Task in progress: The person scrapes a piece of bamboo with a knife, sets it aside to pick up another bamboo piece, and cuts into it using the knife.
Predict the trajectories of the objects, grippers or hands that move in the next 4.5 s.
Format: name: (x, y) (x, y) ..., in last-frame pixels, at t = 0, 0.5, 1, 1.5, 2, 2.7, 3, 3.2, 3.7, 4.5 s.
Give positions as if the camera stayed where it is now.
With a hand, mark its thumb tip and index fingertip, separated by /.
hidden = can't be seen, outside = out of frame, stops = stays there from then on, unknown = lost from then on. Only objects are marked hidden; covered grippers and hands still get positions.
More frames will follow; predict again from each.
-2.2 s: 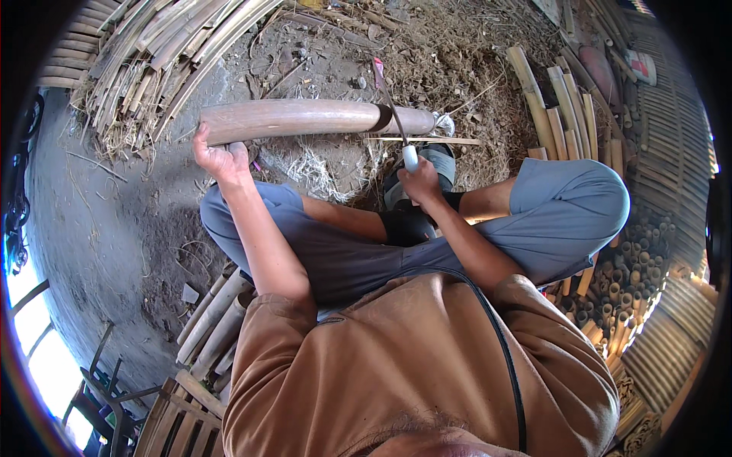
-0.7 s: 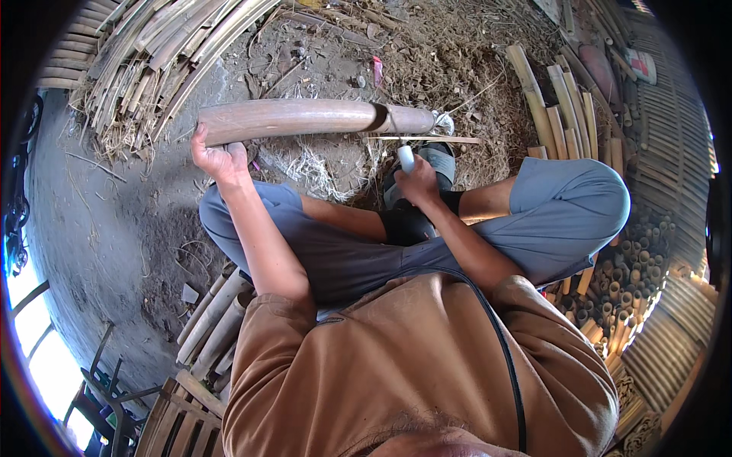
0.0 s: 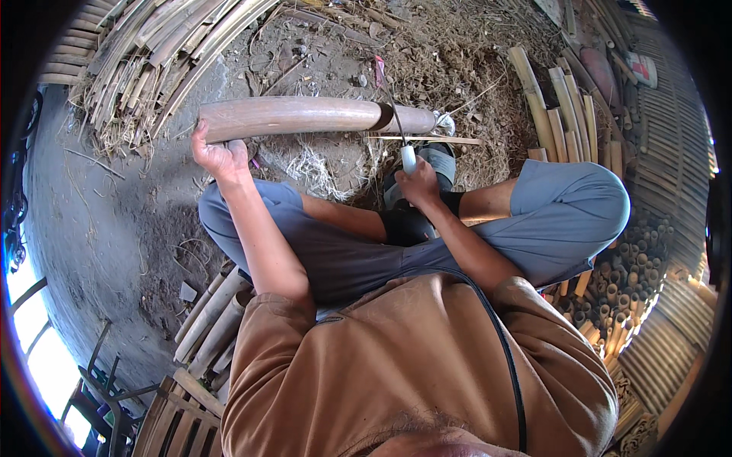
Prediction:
knife with a white handle: (401, 134) (401, 133) (401, 133) (400, 134) (401, 133) (399, 133) (399, 133) (389, 135) (387, 134) (408, 133)

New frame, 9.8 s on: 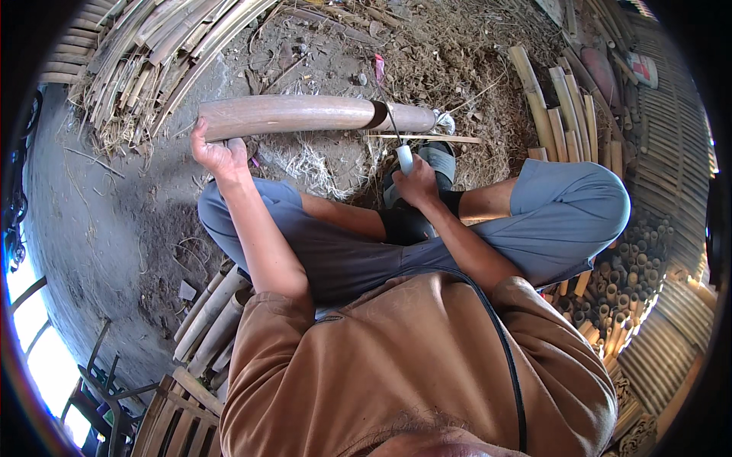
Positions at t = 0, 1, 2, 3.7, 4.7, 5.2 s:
knife with a white handle: (397, 133) (399, 132) (399, 132) (396, 133) (396, 132) (382, 135)

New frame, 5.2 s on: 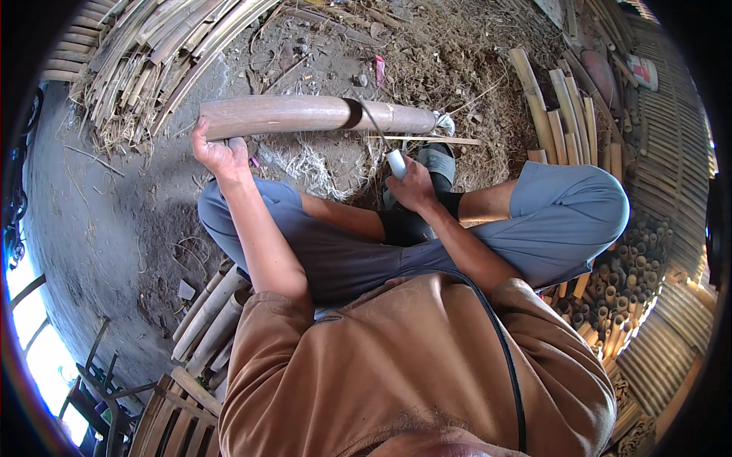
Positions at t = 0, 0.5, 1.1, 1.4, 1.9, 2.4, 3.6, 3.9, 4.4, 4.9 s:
knife with a white handle: (382, 136) (375, 138) (386, 134) (385, 135) (390, 136) (384, 136) (400, 133) (384, 135) (394, 134) (400, 133)
left hand: (203, 123)/(206, 110) (201, 123)/(206, 109) (200, 125)/(207, 109) (202, 123)/(207, 108) (201, 125)/(207, 109) (200, 142)/(208, 106) (194, 162)/(198, 112) stops

